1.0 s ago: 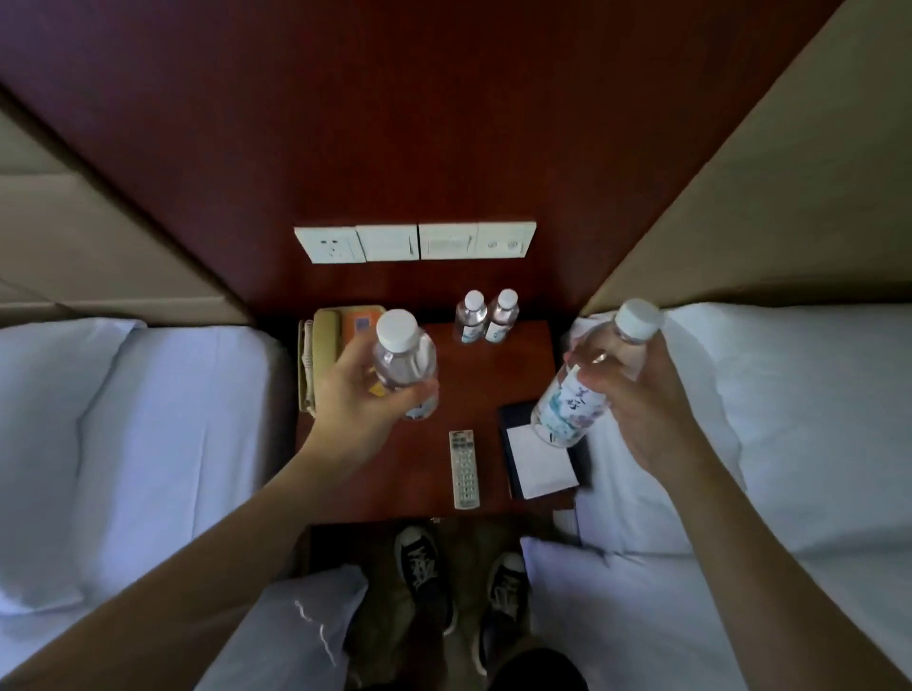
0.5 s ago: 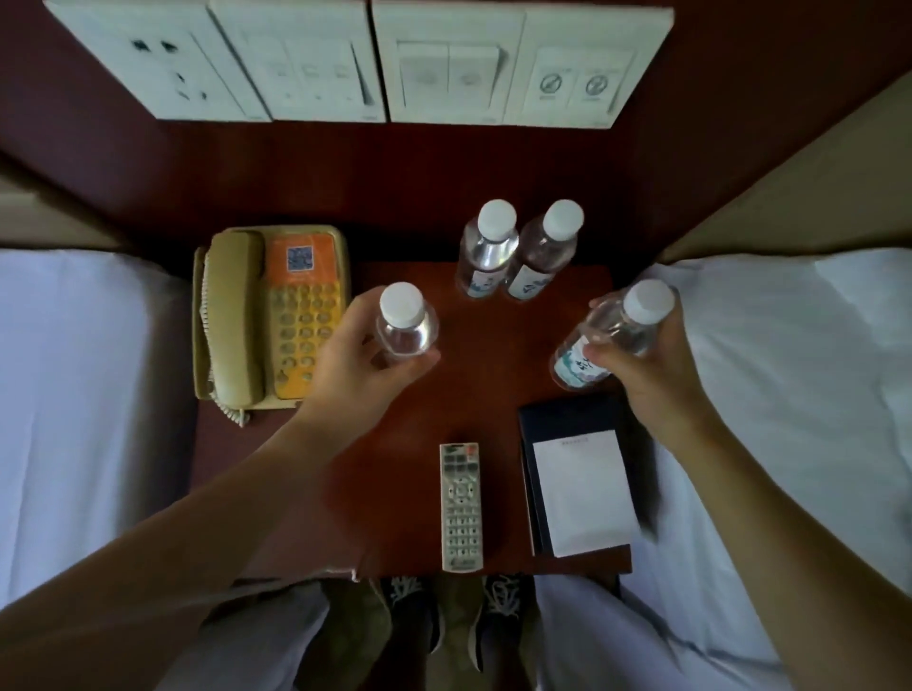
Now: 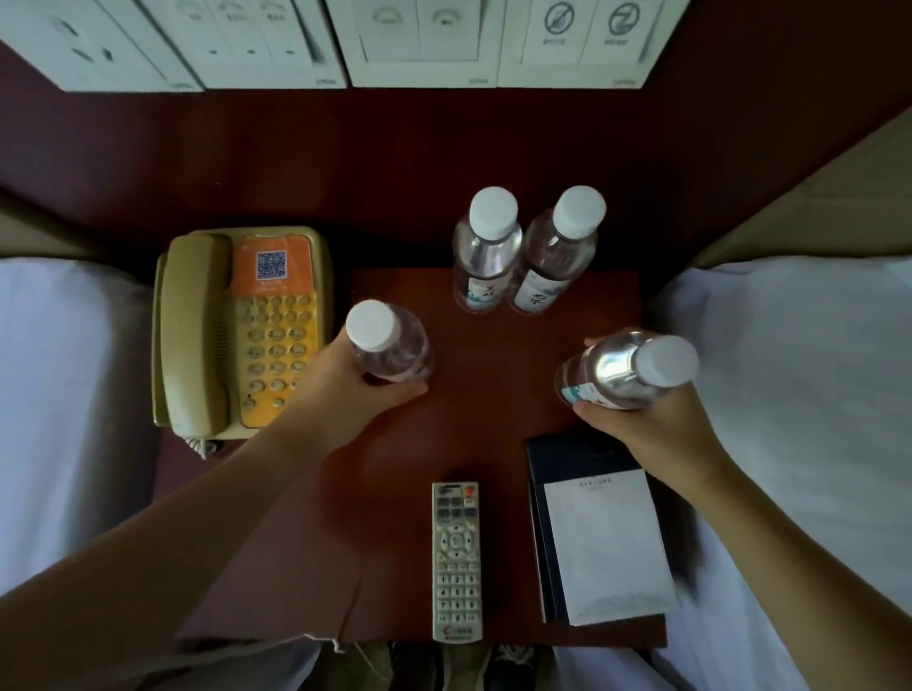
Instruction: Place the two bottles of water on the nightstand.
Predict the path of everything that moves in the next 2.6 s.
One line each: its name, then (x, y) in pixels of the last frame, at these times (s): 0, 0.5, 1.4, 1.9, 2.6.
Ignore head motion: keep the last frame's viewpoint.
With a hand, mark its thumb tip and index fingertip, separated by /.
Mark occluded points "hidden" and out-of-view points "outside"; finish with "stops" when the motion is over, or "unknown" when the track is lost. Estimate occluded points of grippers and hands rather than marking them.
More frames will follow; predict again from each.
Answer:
clear water bottle with white cap: (389, 342) (397, 258) (413, 255) stops
clear water bottle with white cap: (620, 370) (635, 282) (626, 264) (622, 263) (620, 259)
left hand: (426, 388)/(399, 331) (427, 323)/(424, 277) (440, 324)/(445, 283) stops
right hand: (575, 412)/(594, 348) (583, 330)/(591, 290) (578, 327)/(576, 283) stops

